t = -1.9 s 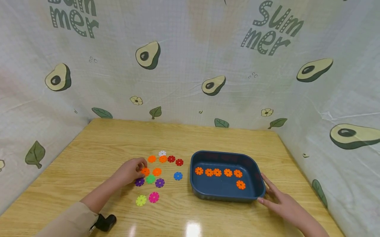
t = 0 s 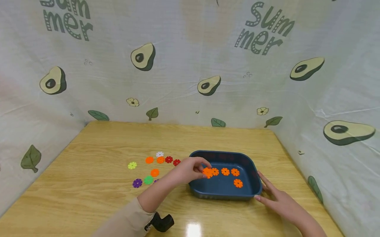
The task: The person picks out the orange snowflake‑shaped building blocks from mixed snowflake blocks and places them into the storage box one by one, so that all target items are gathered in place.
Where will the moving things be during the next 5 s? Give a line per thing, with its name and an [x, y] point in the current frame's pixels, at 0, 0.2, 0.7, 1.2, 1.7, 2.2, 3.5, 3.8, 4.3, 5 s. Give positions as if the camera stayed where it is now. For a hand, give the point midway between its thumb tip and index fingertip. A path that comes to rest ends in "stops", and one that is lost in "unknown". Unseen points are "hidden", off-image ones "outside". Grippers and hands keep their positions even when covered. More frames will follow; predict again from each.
orange snowflake block: [208, 173] [214, 174] [226, 176] [230, 175] [226, 180] stops
left hand: [210, 175] [216, 177] [229, 178] [233, 178] [229, 184] [229, 186] [220, 176] [210, 179] [186, 175] [162, 174]

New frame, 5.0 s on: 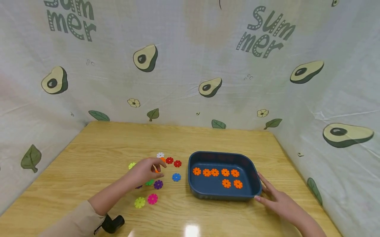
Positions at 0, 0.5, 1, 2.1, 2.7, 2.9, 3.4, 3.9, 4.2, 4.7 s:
orange snowflake block: [156, 172] [156, 172] [156, 172] [155, 174] [162, 171] [167, 171] [186, 170] [202, 169] [209, 169] [216, 169]
left hand: [163, 175] [159, 175] [157, 175] [156, 177] [163, 173] [168, 172] [187, 172] [205, 172] [213, 170] [220, 172]

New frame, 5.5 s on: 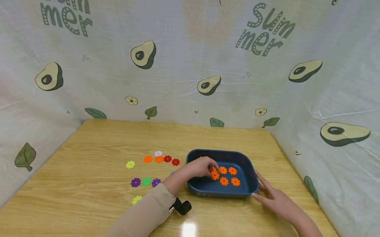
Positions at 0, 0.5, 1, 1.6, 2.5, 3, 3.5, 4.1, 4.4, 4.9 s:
left hand: [218, 178] [216, 182] [216, 183] [216, 185] [199, 170] [172, 167] [155, 166] [149, 162] stops

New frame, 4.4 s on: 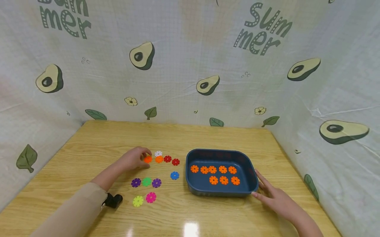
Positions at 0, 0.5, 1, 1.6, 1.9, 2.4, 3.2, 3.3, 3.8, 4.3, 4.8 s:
orange snowflake block: [148, 159] [148, 159] [149, 159] [149, 160] [150, 160] [160, 158] [184, 161] [187, 161] [201, 163] [208, 166] [206, 170]
left hand: [150, 163] [149, 163] [148, 163] [149, 164] [151, 163] [160, 161] [186, 165] [189, 165] [203, 165] [210, 168] [208, 171]

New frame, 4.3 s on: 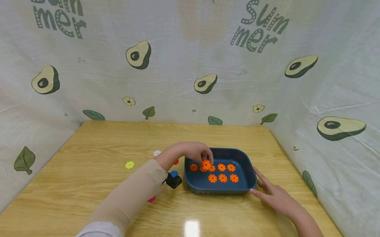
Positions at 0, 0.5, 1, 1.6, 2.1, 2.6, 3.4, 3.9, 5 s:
orange snowflake block: [206, 165] [205, 169] [204, 173] [204, 176] stops
left hand: [209, 167] [207, 170] [206, 173] [207, 177] [207, 180] [207, 178] [194, 177] [177, 169] [159, 162]

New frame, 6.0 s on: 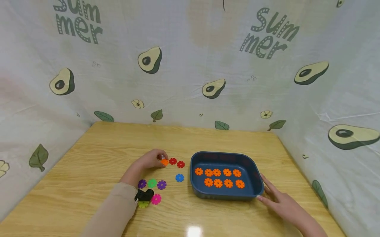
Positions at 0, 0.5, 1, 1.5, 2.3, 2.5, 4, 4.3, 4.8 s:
orange snowflake block: [164, 162] [163, 162] [162, 162] [161, 159] [178, 156] [186, 157] [203, 174] [203, 177] [201, 180]
left hand: [166, 165] [165, 165] [164, 165] [162, 162] [181, 160] [189, 160] [206, 177] [206, 179] [203, 183]

